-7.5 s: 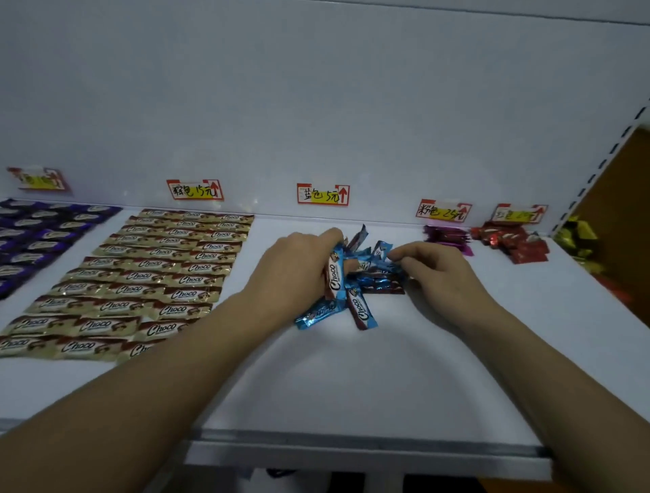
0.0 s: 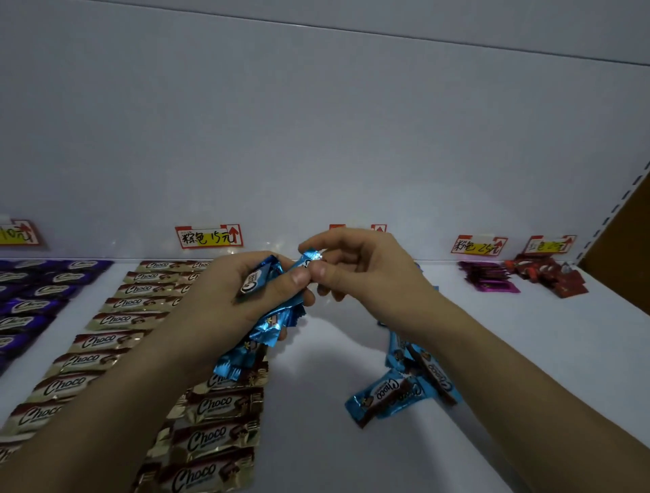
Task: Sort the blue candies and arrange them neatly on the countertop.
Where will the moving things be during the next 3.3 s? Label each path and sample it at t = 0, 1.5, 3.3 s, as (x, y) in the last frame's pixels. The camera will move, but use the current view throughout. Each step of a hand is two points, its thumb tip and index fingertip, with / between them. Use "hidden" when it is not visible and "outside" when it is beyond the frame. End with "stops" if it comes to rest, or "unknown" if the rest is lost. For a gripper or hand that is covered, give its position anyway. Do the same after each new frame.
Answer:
handful of blue candies: (259, 315) (247, 298) (252, 298)
blue Choco candy: (303, 264) (309, 278) (321, 277)
left hand: (309, 268)/(317, 271) (266, 276)/(275, 294) (272, 242)/(282, 260)
right hand: (311, 268)/(302, 251) (321, 273)/(309, 250) (361, 275)/(353, 276)

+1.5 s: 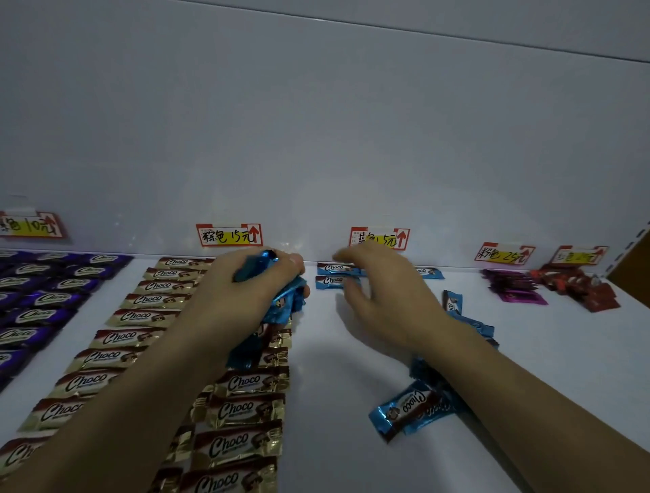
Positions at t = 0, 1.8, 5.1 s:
handful of blue candies: (269, 300) (275, 301) (302, 300)
left hand: (288, 278)/(297, 297) (299, 244)/(306, 263) (330, 274)/(334, 279)
right hand: (344, 277)/(332, 253) (382, 280)/(373, 281) (433, 279)/(420, 274)

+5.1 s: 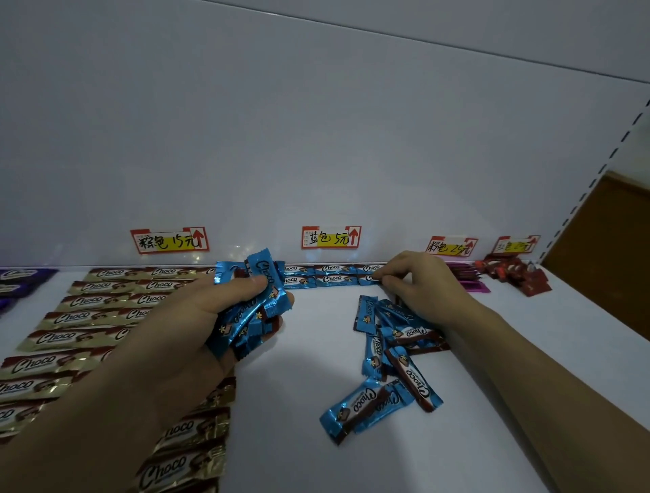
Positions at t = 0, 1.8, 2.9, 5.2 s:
handful of blue candies: (249, 305) (207, 292) (250, 318) (225, 294)
blue Choco candy: hidden hidden (336, 250) (333, 292)
left hand: (277, 276)/(284, 281) (205, 229)/(243, 254) (278, 292)/(288, 284) (275, 271)/(253, 288)
right hand: (386, 274)/(373, 270) (313, 324)/(282, 295) (364, 245)/(355, 238) (348, 296)/(330, 289)

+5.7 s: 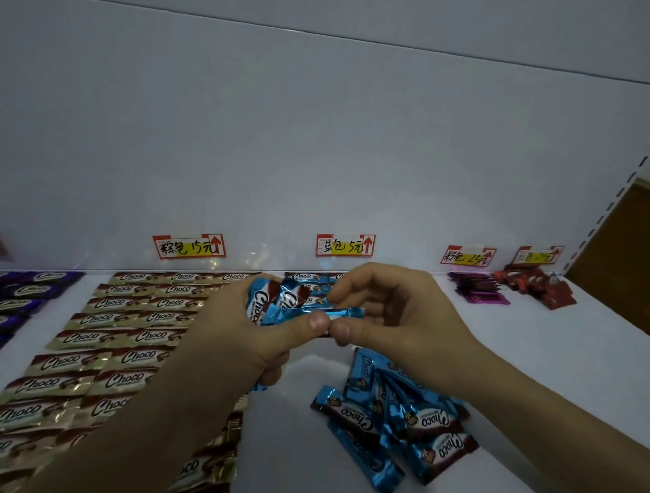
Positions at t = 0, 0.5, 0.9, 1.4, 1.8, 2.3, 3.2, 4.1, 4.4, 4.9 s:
handful of blue candies: (270, 305) (276, 322) (270, 316) (264, 316) (271, 296) (229, 293) (224, 284) (250, 310) stops
blue Choco candy: (333, 313) (413, 298) (397, 301) (391, 299) hidden hidden (396, 300) stops
blue Choco candy: hidden (295, 314) (292, 308) (296, 301) (315, 309) (336, 307) (306, 318) (310, 314) stops
blue Choco candy: hidden hidden hidden hidden hidden (241, 265) (237, 244) (374, 299) (357, 320) (352, 316)
left hand: (332, 330)/(310, 316) (298, 306)/(307, 312) (289, 297)/(298, 305) (293, 289)/(300, 287) (303, 291)/(295, 301) (244, 278)/(262, 271) (239, 255)/(252, 252) (269, 289)/(290, 274) (256, 297)/(285, 274) (252, 302)/(284, 274)
right hand: (333, 329)/(329, 296) (420, 300)/(424, 294) (407, 306)/(400, 302) (407, 300)/(395, 294) (326, 302)/(311, 271) (336, 312)/(308, 290) (314, 329)/(298, 317) (373, 299)/(366, 280) (359, 314)/(354, 309) (362, 315)/(348, 310)

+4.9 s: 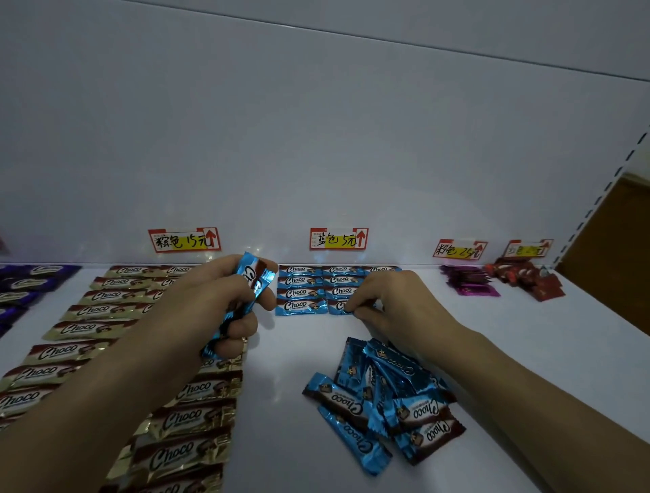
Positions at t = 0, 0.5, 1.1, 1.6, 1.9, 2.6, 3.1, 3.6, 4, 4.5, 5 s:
handful of blue candies: (242, 299) (266, 303) (272, 314) (269, 302) (269, 303) (311, 309) (310, 320) (314, 328) (314, 328) (311, 317) (303, 304)
blue Choco candy: (249, 276) (302, 283) (422, 277) (394, 303) (387, 306) (393, 308) (400, 303) (395, 305) stops
left hand: (245, 293)/(276, 266) (287, 298)/(299, 301) (282, 301)/(305, 280) (277, 284)/(293, 270) (280, 286)/(298, 274) (317, 295)/(327, 291) (310, 314)/(322, 310) (315, 317)/(322, 313) (316, 317)/(327, 311) (314, 314)/(328, 302) (314, 315)/(329, 269)
right hand: (354, 306)/(341, 302) (340, 278)/(330, 257) (417, 283)/(407, 279) (403, 308)/(407, 289) (400, 304)/(392, 294) (402, 309)/(391, 303) (398, 291)/(387, 281) (369, 313)/(346, 303) (407, 287)/(389, 281) (403, 304)/(392, 294) (409, 278)/(401, 267)

